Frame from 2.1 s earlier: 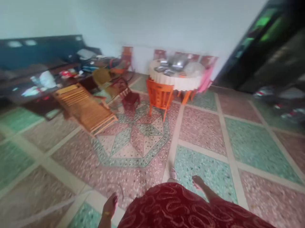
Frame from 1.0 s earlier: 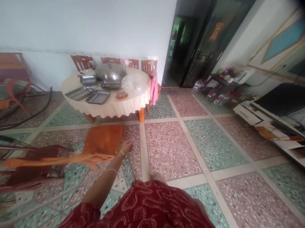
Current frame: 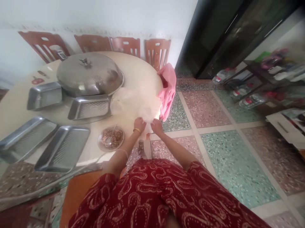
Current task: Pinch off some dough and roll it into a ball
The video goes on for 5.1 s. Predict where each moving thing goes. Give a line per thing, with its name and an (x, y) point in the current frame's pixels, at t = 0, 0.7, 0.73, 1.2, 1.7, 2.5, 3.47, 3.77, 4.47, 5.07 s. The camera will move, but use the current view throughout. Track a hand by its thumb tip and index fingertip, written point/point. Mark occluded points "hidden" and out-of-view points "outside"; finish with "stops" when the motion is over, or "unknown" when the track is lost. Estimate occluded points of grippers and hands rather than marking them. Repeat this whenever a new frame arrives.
translucent white plastic bag: (142, 110) (132, 103) (131, 106) (131, 107) (132, 108) (136, 102) (134, 103) (135, 105) (135, 105) (135, 102)
right hand: (151, 124)/(151, 121) (140, 97)/(136, 97) (139, 101)/(135, 102) (143, 106)/(140, 107) (144, 114)/(141, 114) (150, 112)/(146, 110) (143, 111)/(143, 114) (148, 105)/(148, 106) (147, 105)/(148, 106) (147, 108)/(148, 107)

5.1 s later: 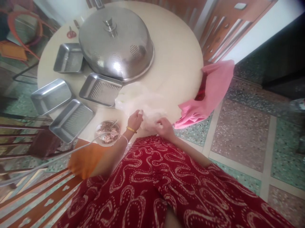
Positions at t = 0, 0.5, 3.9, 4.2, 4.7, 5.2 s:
pale piece of dough: hidden (148, 124) (153, 120) (151, 120) (169, 121) (183, 116)
left hand: (141, 112)/(143, 116) (123, 113)/(124, 116) (147, 125)/(149, 121) (144, 125)/(146, 120) (149, 125)/(142, 113) (163, 132)/(165, 123)
right hand: (154, 124)/(156, 122) (171, 136)/(172, 138) (150, 122)/(151, 121) (150, 124)/(152, 120) (168, 124)/(166, 116) (185, 115)/(182, 112)

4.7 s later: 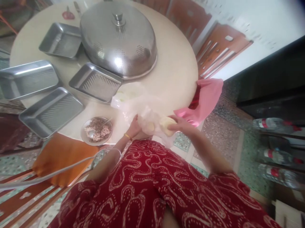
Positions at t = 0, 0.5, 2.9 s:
pale piece of dough: (167, 125) (179, 121) (176, 124)
left hand: (144, 127)/(138, 114) (157, 136)/(160, 127) unknown
right hand: (167, 127)/(164, 119) (182, 121)/(178, 117) (181, 125)/(174, 119)

